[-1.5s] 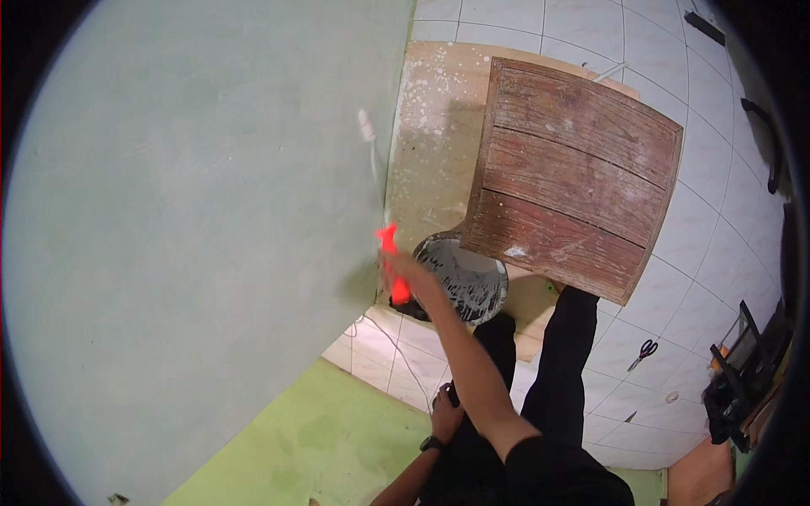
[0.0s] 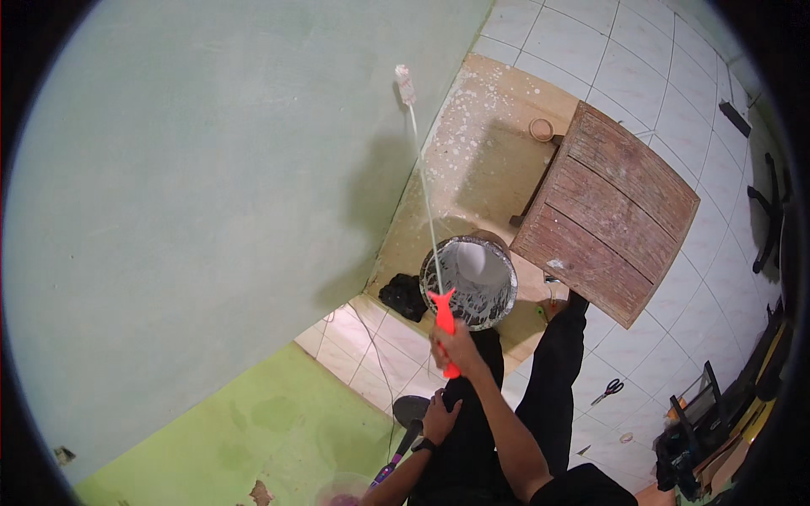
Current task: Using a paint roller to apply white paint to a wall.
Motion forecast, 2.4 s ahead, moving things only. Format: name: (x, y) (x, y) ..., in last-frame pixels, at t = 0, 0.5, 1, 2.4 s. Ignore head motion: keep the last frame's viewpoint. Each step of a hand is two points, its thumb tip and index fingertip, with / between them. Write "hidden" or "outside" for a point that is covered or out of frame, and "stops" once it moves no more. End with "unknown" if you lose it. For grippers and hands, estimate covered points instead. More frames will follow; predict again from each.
paint roller with orange handle: (433, 240) (418, 186) (339, 234) (360, 222)
right hand: (433, 328)/(439, 339) (407, 270)/(414, 281) (361, 307)/(369, 313) (390, 299)/(391, 290)

